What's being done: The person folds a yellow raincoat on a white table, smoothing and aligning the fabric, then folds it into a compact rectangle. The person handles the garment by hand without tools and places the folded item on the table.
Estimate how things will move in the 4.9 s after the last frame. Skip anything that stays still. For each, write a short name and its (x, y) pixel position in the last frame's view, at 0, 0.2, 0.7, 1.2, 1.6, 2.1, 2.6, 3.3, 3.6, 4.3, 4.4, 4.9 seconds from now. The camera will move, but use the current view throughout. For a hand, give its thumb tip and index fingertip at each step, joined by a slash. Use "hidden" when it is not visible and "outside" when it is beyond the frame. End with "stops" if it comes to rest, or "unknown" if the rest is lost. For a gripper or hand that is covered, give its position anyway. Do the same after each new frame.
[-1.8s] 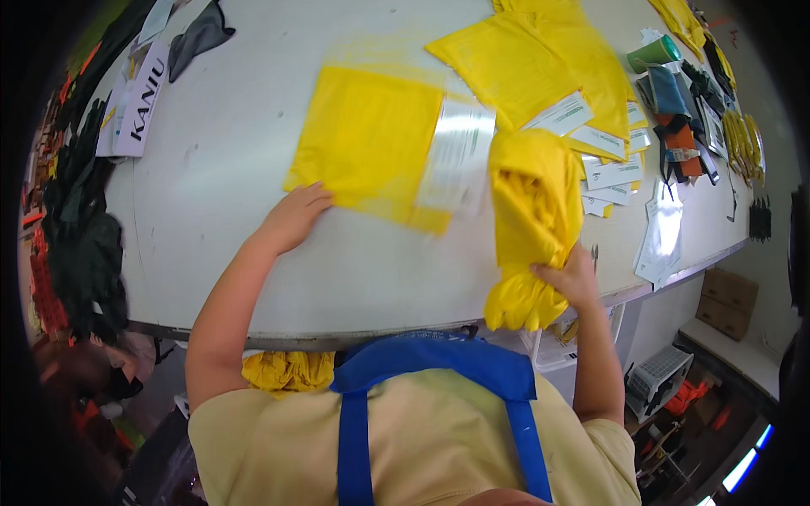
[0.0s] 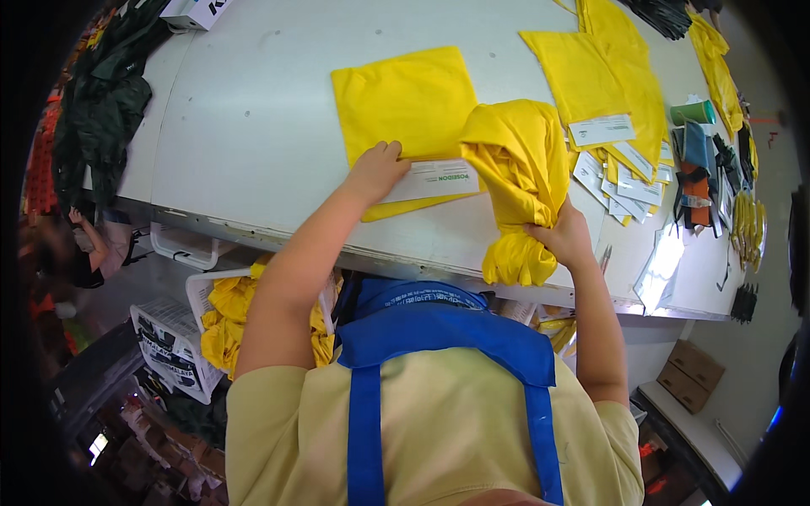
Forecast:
folded yellow raincoat bundle: (521, 183) (511, 183) (497, 182) (517, 180) (456, 242) (492, 218) (472, 249) (498, 212) (491, 208) (480, 234) (471, 238) (458, 244)
yellow zippered pouch: (408, 126) (404, 128) (393, 124) (401, 129) (411, 127) (437, 123) (432, 131) (533, 130) (509, 147) (490, 155) (484, 156) (480, 159)
left hand: (397, 174)/(406, 163) (396, 164)/(401, 157) (447, 170)/(435, 171) (395, 194)/(405, 170) (399, 160)/(413, 146) (449, 203)/(458, 189) (509, 186)/(514, 178) (461, 211)/(463, 177) (452, 245)/(466, 221) (466, 231)/(469, 199) (465, 230)/(474, 200) (449, 226)/(454, 204)
right hand: (530, 227)/(551, 190) (527, 235)/(545, 193) (506, 231)/(533, 195) (524, 225)/(549, 193) (507, 270)/(498, 220) (492, 229)/(518, 187) (480, 220)/(489, 190) (522, 180)/(521, 161) (509, 176)/(514, 158) (489, 179)/(497, 148) (478, 183)/(488, 151) (454, 196)/(465, 160)

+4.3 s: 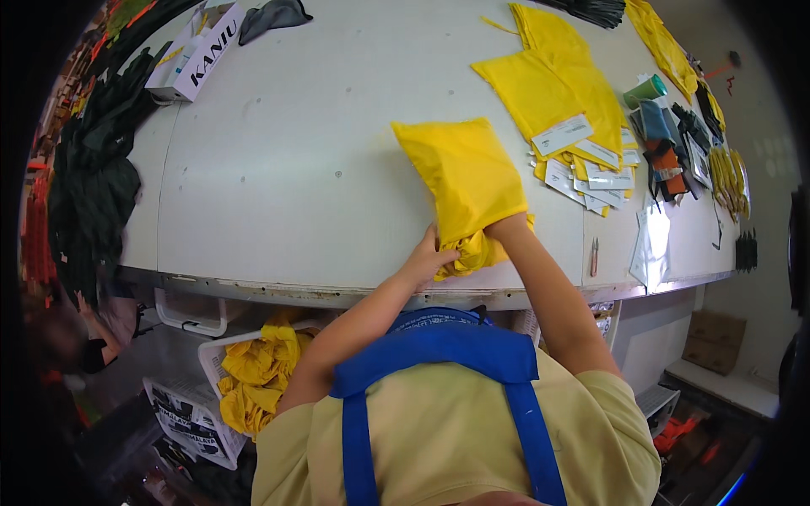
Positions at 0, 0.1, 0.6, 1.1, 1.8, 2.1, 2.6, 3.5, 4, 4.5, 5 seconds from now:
folded yellow raincoat bundle: (471, 253) (464, 258) (452, 267) (455, 257) (434, 240) (456, 247) (457, 257) (458, 263) (459, 268) (455, 235) (452, 231)
yellow zippered pouch: (464, 180) (459, 182) (456, 187) (460, 183) (470, 263) (487, 266) (488, 269) (490, 277) (488, 272) (493, 244) (493, 239)
left hand: (458, 253)/(455, 224) (457, 252)/(459, 224) (442, 252)/(442, 233) (428, 249)/(422, 232) (413, 215)/(416, 217) (441, 225)/(446, 219) (452, 233)/(457, 234) (447, 212)/(442, 206) (449, 222)/(445, 220) (434, 258)/(440, 255) (428, 255)/(426, 251)
right hand: (469, 202)/(470, 173) (459, 208)/(462, 178) (441, 224)/(444, 190) (470, 232)/(470, 210) (448, 201)/(451, 172) (470, 221)/(463, 190) (479, 227)/(472, 197) (480, 233)/(474, 214) (461, 212)/(468, 189) (446, 290)/(440, 262) (443, 256)/(439, 236)

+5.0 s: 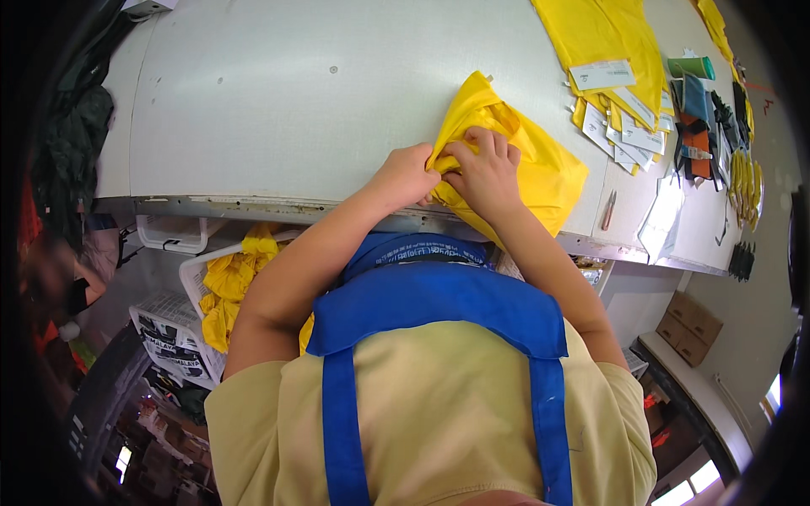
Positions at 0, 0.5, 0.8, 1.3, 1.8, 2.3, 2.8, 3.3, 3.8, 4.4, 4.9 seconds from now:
folded yellow raincoat bundle: (466, 149) (463, 135) (466, 120) (473, 122) hidden hidden hidden hidden hidden hidden hidden
yellow zippered pouch: (513, 167) (508, 165) (507, 161) (508, 164) (512, 167) (514, 169) (515, 156) (509, 155) (553, 179) (578, 346) (586, 268)
left hand: (434, 173)/(430, 168) (430, 174)/(423, 155) (435, 171)/(430, 149) (440, 147)/(436, 129) (472, 148)/(469, 142) (472, 146)/(467, 143) (445, 226)/(458, 178) (434, 227)/(456, 182) (499, 207)/(503, 160) (514, 313)/(525, 299) (502, 301)/(504, 284)
right hand: (450, 177)/(449, 153) (448, 193)/(447, 153) (438, 183)/(445, 134) (447, 191)/(468, 139) (463, 194)/(467, 177) (455, 219)/(452, 211) (482, 142)/(485, 138) (511, 90)/(515, 87) (484, 213)/(540, 193) (580, 360)/(585, 354) (595, 263)/(594, 268)

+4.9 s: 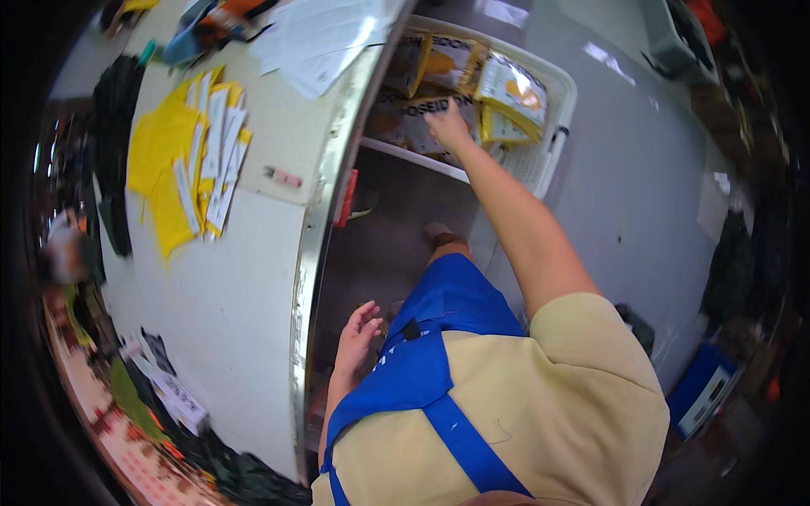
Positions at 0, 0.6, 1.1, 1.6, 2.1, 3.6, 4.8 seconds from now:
yellow hooded raincoat: hidden (423, 385) (415, 374) (403, 443) (316, 469) (190, 334) (190, 344)
left hand: (376, 322)/(373, 303) (433, 376)/(426, 388) (424, 369)/(422, 367) (419, 448)/(410, 441) (381, 467)/(361, 449) (213, 389)/(212, 394) (236, 388)/(232, 370)
right hand: (422, 117)/(447, 103) (421, 290)/(417, 280) (401, 351)/(402, 340) (404, 440)/(410, 432) (299, 501)/(310, 500) (194, 312)/(175, 292) (272, 347)/(274, 338)

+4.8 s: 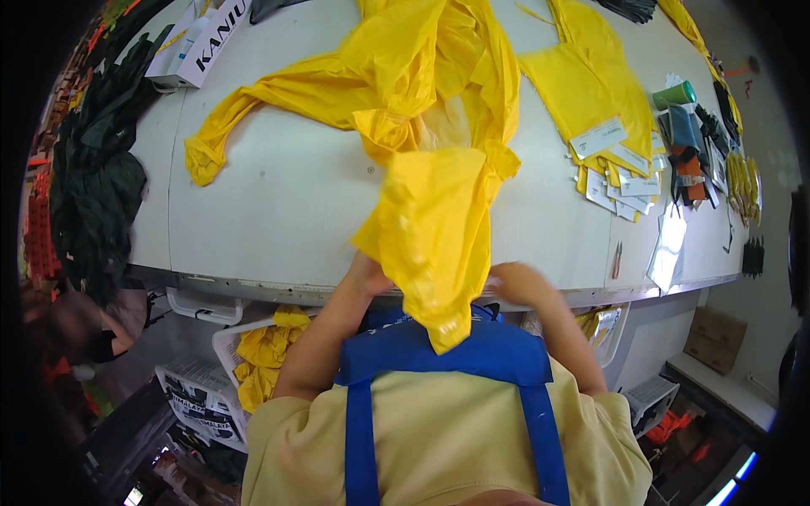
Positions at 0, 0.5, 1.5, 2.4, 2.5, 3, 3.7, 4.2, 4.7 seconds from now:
yellow hooded raincoat: (430, 101) (426, 117) (402, 115) (421, 109) (422, 114) (434, 127) (431, 125) (430, 113) (431, 111)
left hand: (384, 209)/(417, 198) (362, 240)/(389, 228) (391, 199)/(419, 179) (359, 266)/(354, 257) (360, 262)/(358, 255) (364, 253)/(359, 252) (383, 256)/(370, 234) (461, 244)/(466, 216) (434, 228)/(437, 200)
right hand: (500, 280)/(493, 267) (478, 219)/(463, 206) (467, 208)/(441, 208) (538, 237)/(533, 232) (538, 234)/(534, 229) (478, 236)/(486, 204) (435, 300)/(434, 261) (522, 219)/(528, 209) (459, 258)/(444, 243)

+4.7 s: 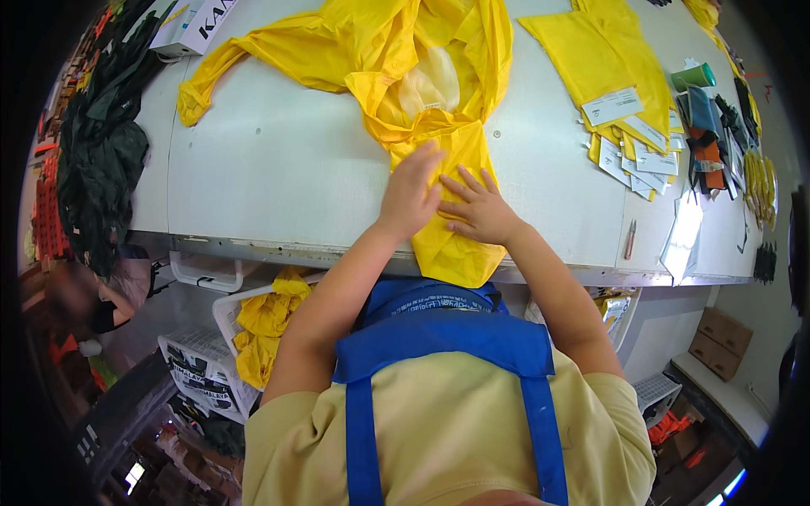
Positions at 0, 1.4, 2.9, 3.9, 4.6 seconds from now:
yellow hooded raincoat: (428, 66) (410, 65) (423, 40) (419, 27) (425, 51)
left hand: (430, 187)/(433, 157) (437, 215)/(435, 212) (444, 209)/(442, 199) (439, 185)/(433, 175) (410, 188)/(411, 166)
right hand: (458, 221)/(441, 205) (466, 168)/(467, 154) (467, 206)/(459, 186) (481, 190)/(483, 176) (478, 183)/(482, 167)

